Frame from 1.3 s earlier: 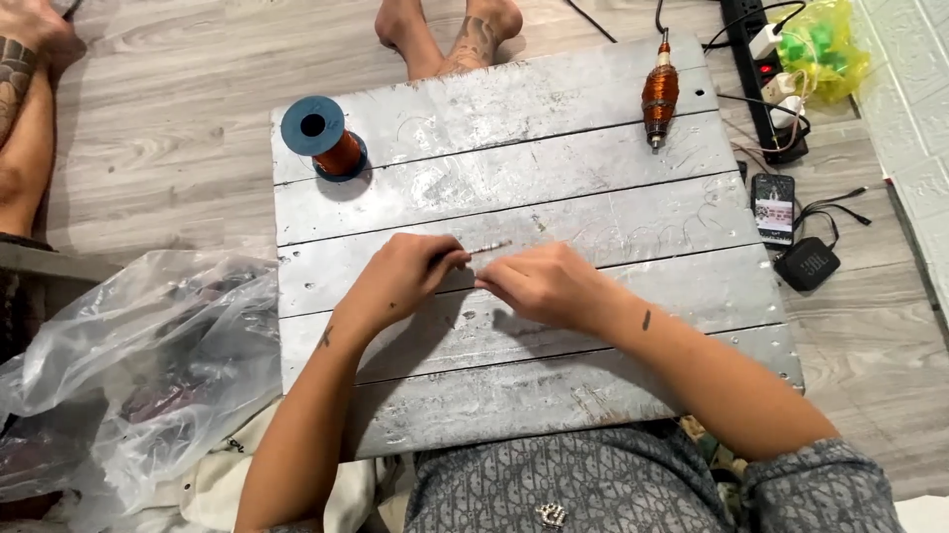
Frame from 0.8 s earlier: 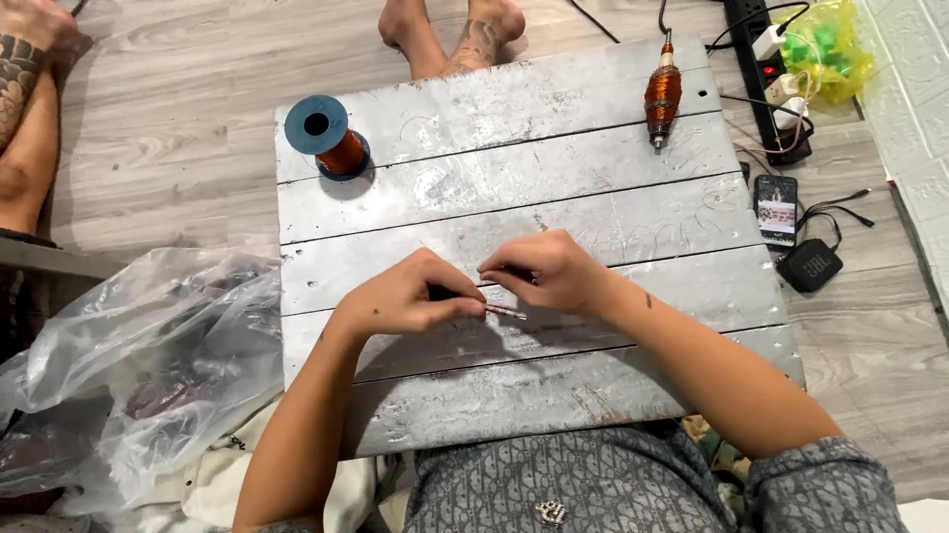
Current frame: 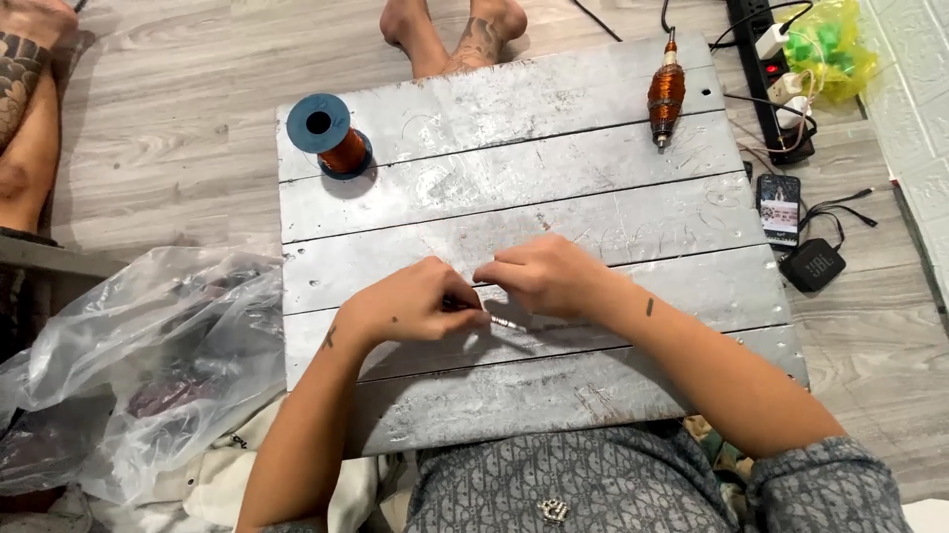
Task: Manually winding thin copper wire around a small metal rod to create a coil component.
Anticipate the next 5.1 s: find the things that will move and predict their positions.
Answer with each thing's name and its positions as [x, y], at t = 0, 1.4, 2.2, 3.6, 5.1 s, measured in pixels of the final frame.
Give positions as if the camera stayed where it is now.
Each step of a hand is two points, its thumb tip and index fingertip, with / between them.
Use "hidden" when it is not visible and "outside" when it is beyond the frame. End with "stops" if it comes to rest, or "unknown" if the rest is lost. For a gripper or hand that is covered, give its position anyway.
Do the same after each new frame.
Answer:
thin metal rod: [498, 321] [485, 228] [486, 227] [490, 247] [480, 226]
thin copper wire strand: [477, 289] [482, 249] [483, 256] hidden [474, 258]
left hand: [474, 316]/[468, 325] [464, 249]/[474, 252] [462, 241]/[469, 256] [481, 255]/[485, 259] [460, 249]/[457, 244]
right hand: [493, 266]/[486, 274] [499, 247]/[497, 257] [496, 254]/[497, 256] [499, 262]/[499, 261] [484, 262]/[482, 263]

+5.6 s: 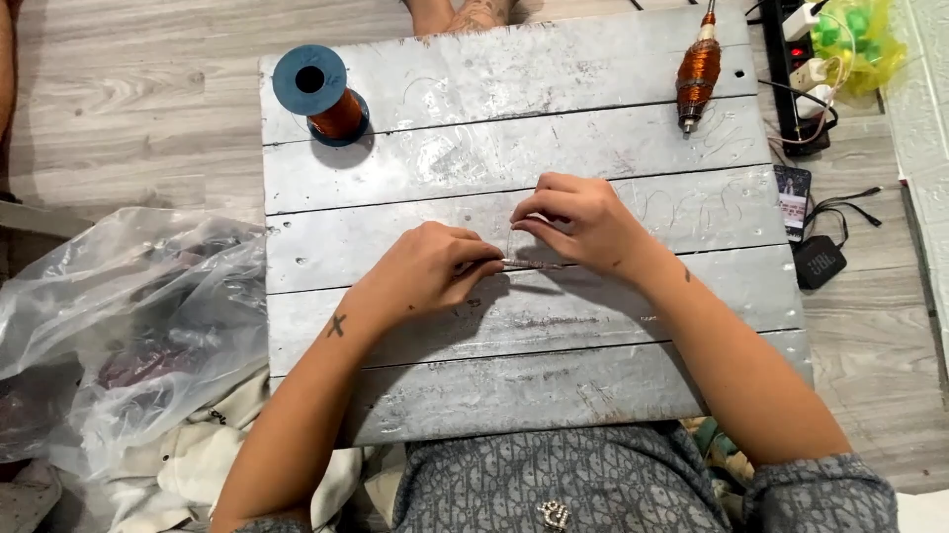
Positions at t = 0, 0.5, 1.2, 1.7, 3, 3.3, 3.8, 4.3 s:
thin metal rod: [526, 265] [505, 207] [535, 261] [542, 264] [506, 182] stops
left hand: [496, 265]/[500, 262] [479, 230]/[482, 207] [508, 273]/[509, 276] [511, 274]/[515, 272] [488, 206]/[497, 214] stops
right hand: [518, 220]/[516, 221] [517, 235]/[515, 245] [525, 228]/[525, 228] [525, 231]/[525, 233] [526, 230]/[521, 227] [529, 226]/[524, 225] stops

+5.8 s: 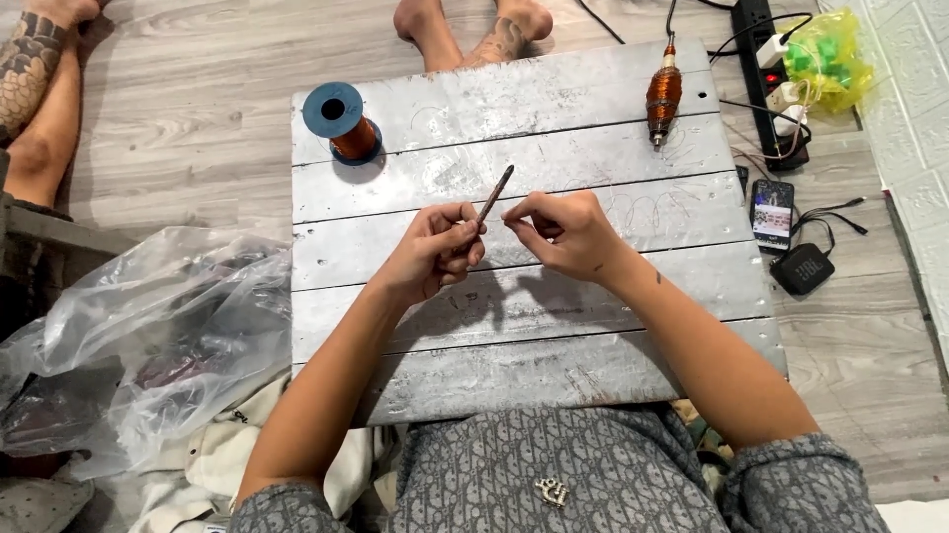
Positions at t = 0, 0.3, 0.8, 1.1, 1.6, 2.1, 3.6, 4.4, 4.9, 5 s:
thin metal rod: [494, 197] [494, 198] [496, 203] [497, 200] [490, 199] [529, 275] [509, 233] [490, 209] [516, 275] [496, 234]
thin copper wire strand: [497, 219] [497, 220] [496, 222] [498, 224] [495, 223] [506, 254] [501, 256] [494, 239] [509, 251] [502, 244]
left hand: [474, 219]/[477, 227] [476, 218]/[480, 231] [473, 222]/[480, 243] [475, 218]/[482, 243] [473, 216]/[475, 248] [503, 275]/[491, 305] [493, 241]/[484, 268] [470, 220]/[465, 253] [489, 276]/[473, 299] [481, 244]/[469, 270]
right hand: [516, 220]/[510, 222] [516, 221]/[510, 224] [515, 222]/[509, 225] [516, 223]/[510, 227] [515, 219]/[509, 227] [513, 235]/[513, 243] [517, 257]/[517, 256] [509, 250]/[509, 249] [518, 239]/[523, 241] [517, 244]/[520, 245]

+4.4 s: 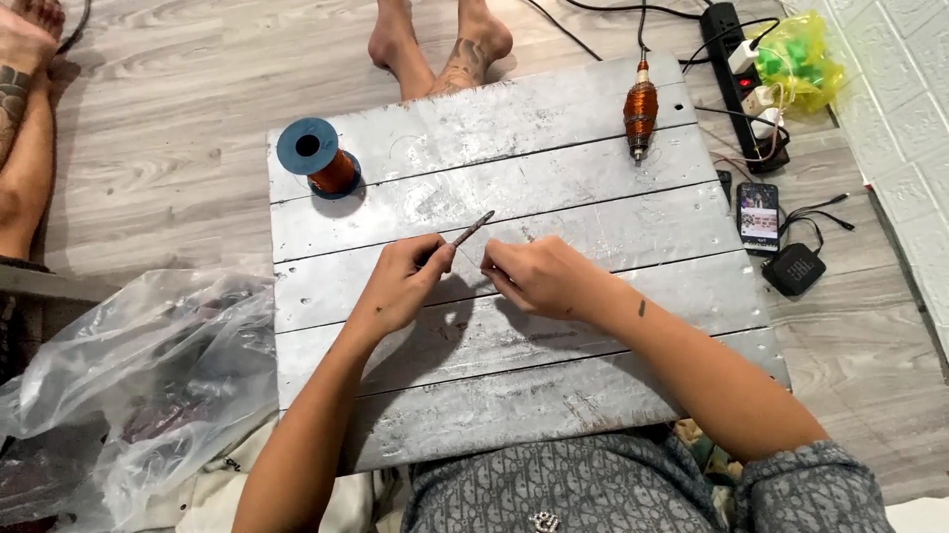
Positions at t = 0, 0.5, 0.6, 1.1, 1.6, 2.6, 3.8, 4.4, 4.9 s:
thin metal rod: [469, 231] [499, 295] [476, 255] [474, 259] [477, 248] [494, 266] [502, 267] [480, 257] [475, 225]
thin copper wire strand: [474, 261] [489, 271] [482, 265] [480, 268] [478, 266] [484, 262] [490, 248] [481, 259] [476, 246]
left hand: [449, 243]/[447, 276] [472, 297]/[458, 321] [462, 266]/[453, 292] [460, 267]/[444, 300] [461, 265]/[462, 283] [473, 277]/[466, 283] [480, 278]/[482, 271] [470, 266]/[472, 258] [456, 243]/[449, 237]
right hand: [490, 270]/[490, 269] [498, 258]/[503, 261] [497, 264]/[501, 264] [490, 270]/[493, 271] [489, 262]/[485, 263] [492, 260]/[492, 259] [496, 236]/[500, 237] [487, 256]/[491, 255] [491, 251]/[486, 250]

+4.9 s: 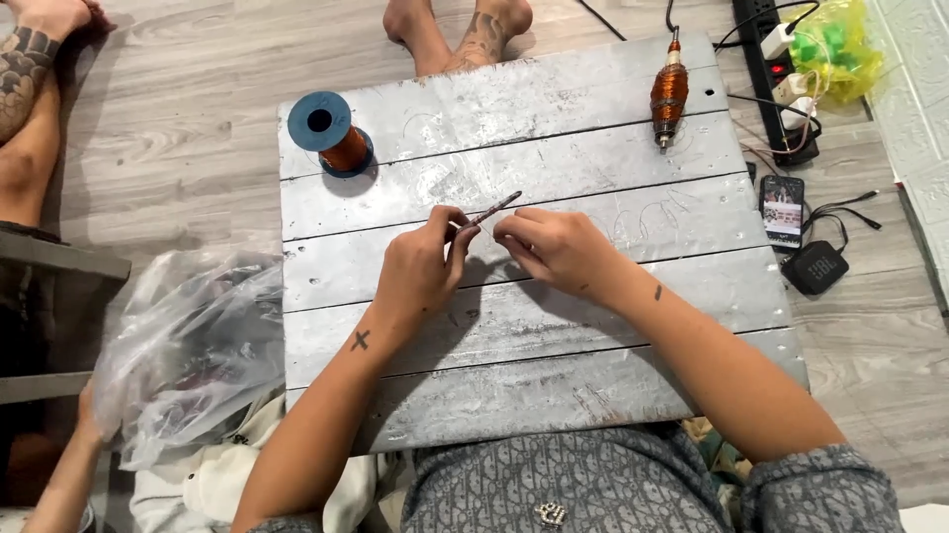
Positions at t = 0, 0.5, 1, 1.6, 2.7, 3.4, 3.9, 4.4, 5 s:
thin metal rod: [491, 210] [492, 209] [496, 216] [528, 277] [508, 264] [508, 251] [494, 227] [514, 282] [488, 227]
thin copper wire strand: [491, 232] [492, 229] [499, 226] [506, 251] [493, 251] [493, 244] [485, 257] [495, 259] [482, 260]
left hand: [470, 228]/[463, 222] [470, 226]/[471, 229] [474, 231]/[481, 243] [498, 285]/[489, 283] [483, 266]/[478, 271] [480, 263]/[483, 271] [471, 243]/[470, 243] [485, 284]/[487, 289] [469, 242]/[470, 239]
right hand: [506, 238]/[501, 237] [511, 228]/[503, 232] [512, 225]/[510, 231] [514, 233]/[514, 234] [500, 248]/[504, 242] [503, 247]/[500, 243] [499, 264]/[495, 262] [502, 249]/[498, 246] [501, 261]/[499, 265]

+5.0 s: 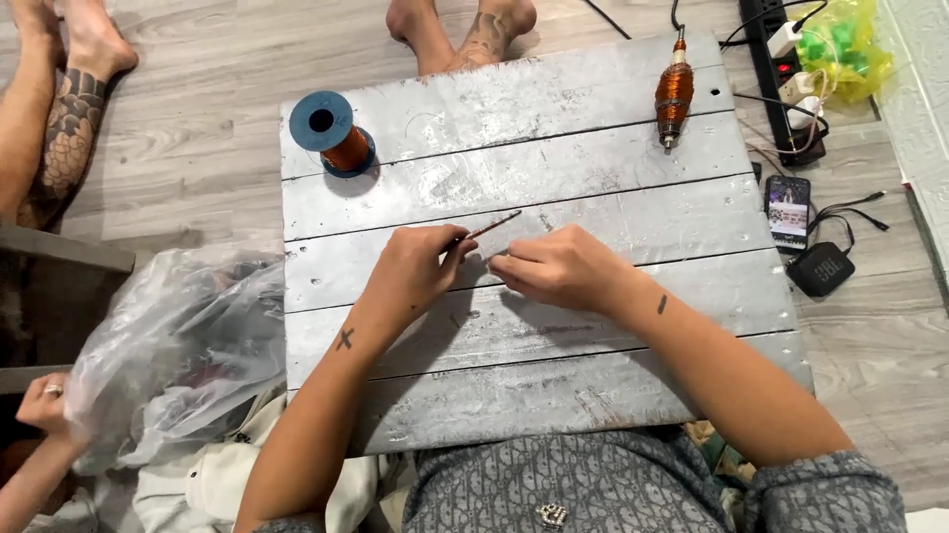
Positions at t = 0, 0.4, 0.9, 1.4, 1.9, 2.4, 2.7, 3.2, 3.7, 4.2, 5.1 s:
thin metal rod: [489, 227] [485, 218] [497, 258] [495, 247] [487, 210] [500, 241] [518, 273] [478, 208] [485, 251] [512, 284] [483, 221]
thin copper wire strand: [483, 259] [484, 248] [494, 247] [498, 251] [495, 245] [504, 235] [505, 254] [483, 243] [489, 259] [501, 259] [492, 255]
left hand: [470, 242]/[471, 239] [457, 235]/[466, 245] [469, 259]/[473, 286] [482, 260]/[481, 267] [464, 224]/[474, 237] [484, 258]/[490, 260] [492, 289]/[492, 291] [461, 224]/[465, 234] [462, 261]/[469, 262] [483, 289]/[492, 297] [466, 236]/[467, 249]
right hand: [502, 261]/[500, 265] [500, 251]/[495, 251] [515, 246]/[514, 250] [508, 245]/[503, 247] [509, 252]/[513, 253] [519, 230]/[521, 234] [513, 238]/[514, 236] [499, 254]/[499, 249] [498, 254]/[502, 248] [510, 244]/[513, 237] [508, 258]/[513, 256]

